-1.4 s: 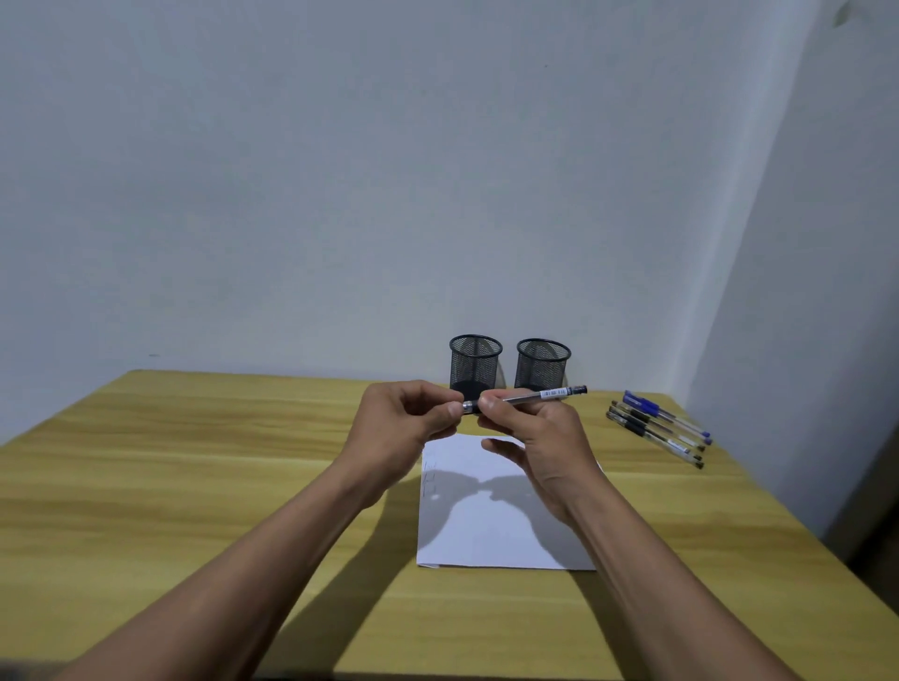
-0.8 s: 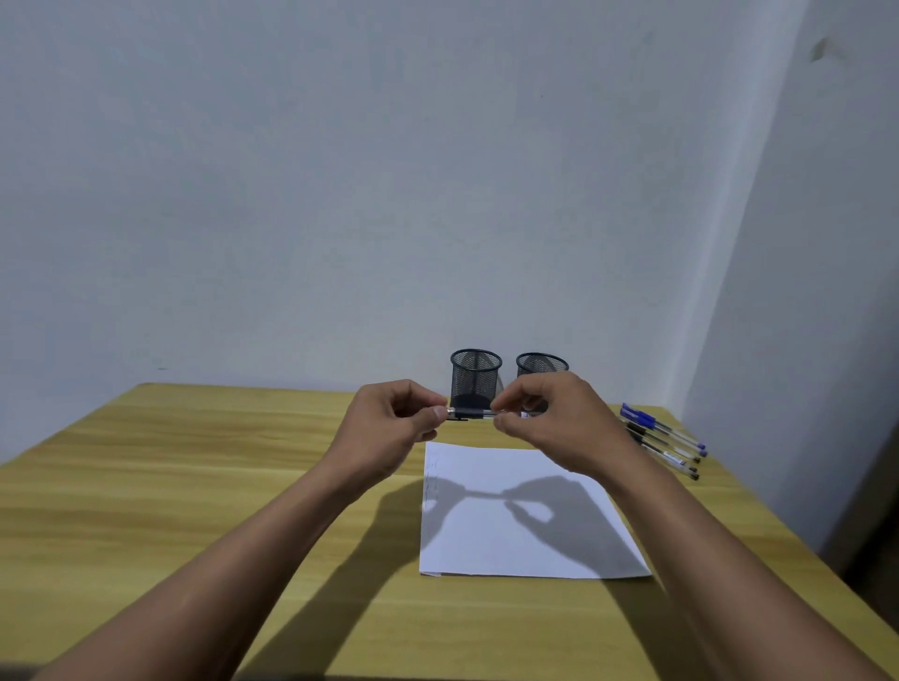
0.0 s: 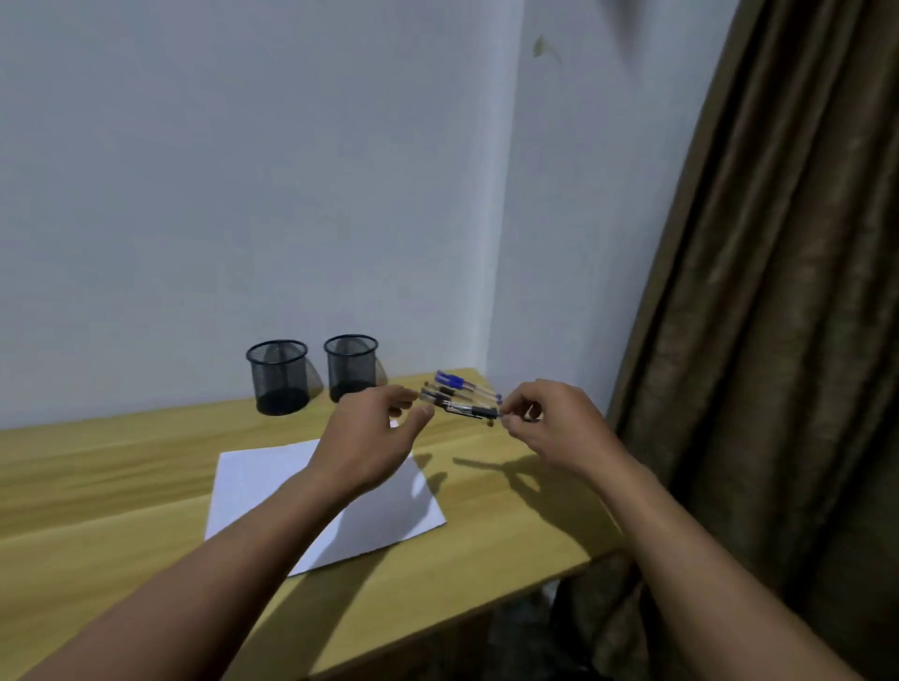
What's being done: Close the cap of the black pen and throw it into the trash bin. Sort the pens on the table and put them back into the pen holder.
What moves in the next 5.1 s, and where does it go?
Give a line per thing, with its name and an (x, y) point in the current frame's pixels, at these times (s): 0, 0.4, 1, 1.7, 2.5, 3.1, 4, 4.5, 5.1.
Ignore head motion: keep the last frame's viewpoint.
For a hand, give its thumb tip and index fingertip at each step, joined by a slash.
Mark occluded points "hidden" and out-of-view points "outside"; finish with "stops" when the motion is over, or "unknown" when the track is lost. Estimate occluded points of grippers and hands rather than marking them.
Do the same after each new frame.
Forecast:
black pen: (489, 413) (641, 479) (646, 607) outside hidden hidden hidden hidden hidden
bunch of black pens: (455, 402) (455, 402) (455, 402) (455, 402) (455, 402) (455, 402) (474, 409) (446, 411) (443, 407)
left hand: (430, 402)/(420, 394) (594, 482)/(563, 484) (614, 511)/(582, 461) (614, 513)/(582, 460) (605, 501)/(564, 463) (489, 395)/(462, 415) (470, 385)/(438, 382) (451, 382)/(433, 383) (458, 381)/(438, 380)
right hand: (507, 420)/(501, 420) (660, 494)/(652, 487) (656, 626)/(647, 620) outside (678, 555)/(672, 536) (545, 397)/(545, 379) (483, 390)/(478, 383) stops

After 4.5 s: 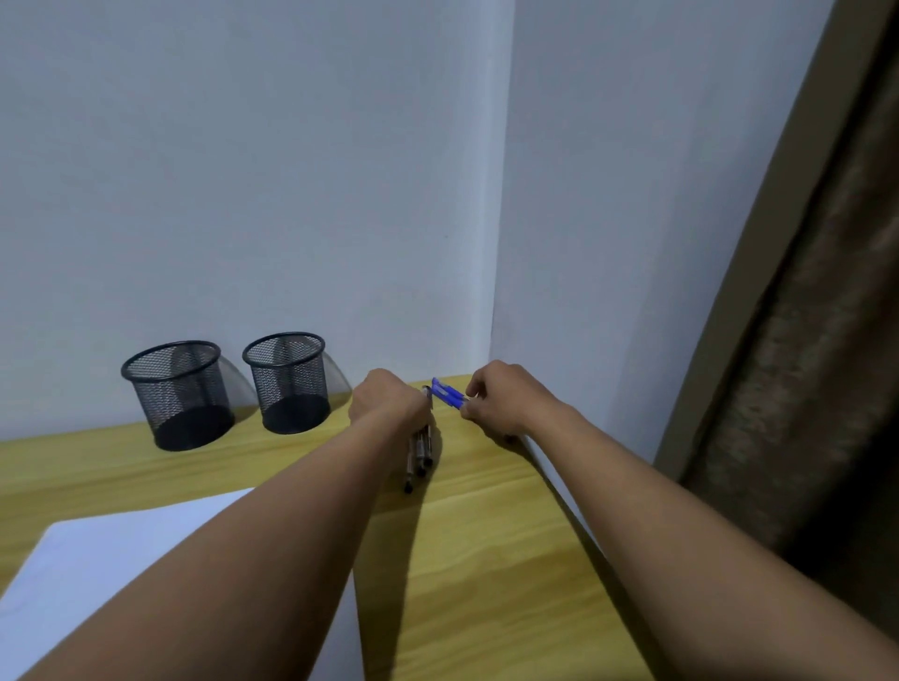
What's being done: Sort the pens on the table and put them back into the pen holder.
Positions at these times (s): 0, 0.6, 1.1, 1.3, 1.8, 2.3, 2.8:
bunch of black pens: (420, 442) (414, 437) (414, 433) (413, 429) (373, 385) (147, 314) (105, 273)
bunch of blue pens: (468, 406) (475, 407) (479, 408) (481, 403) (461, 375) (279, 306) (254, 273)
left hand: (428, 401)/(402, 402) (438, 399)/(405, 399) (429, 397)/(419, 397) (425, 392)/(423, 391) (385, 370)/(382, 316) (152, 301)/(131, 221) (107, 261)/(66, 191)
right hand: (463, 407)/(468, 396) (467, 412)/(475, 396) (476, 399)/(479, 390) (481, 397)/(480, 387) (464, 379)/(457, 332) (291, 316)/(284, 214) (265, 285)/(266, 193)

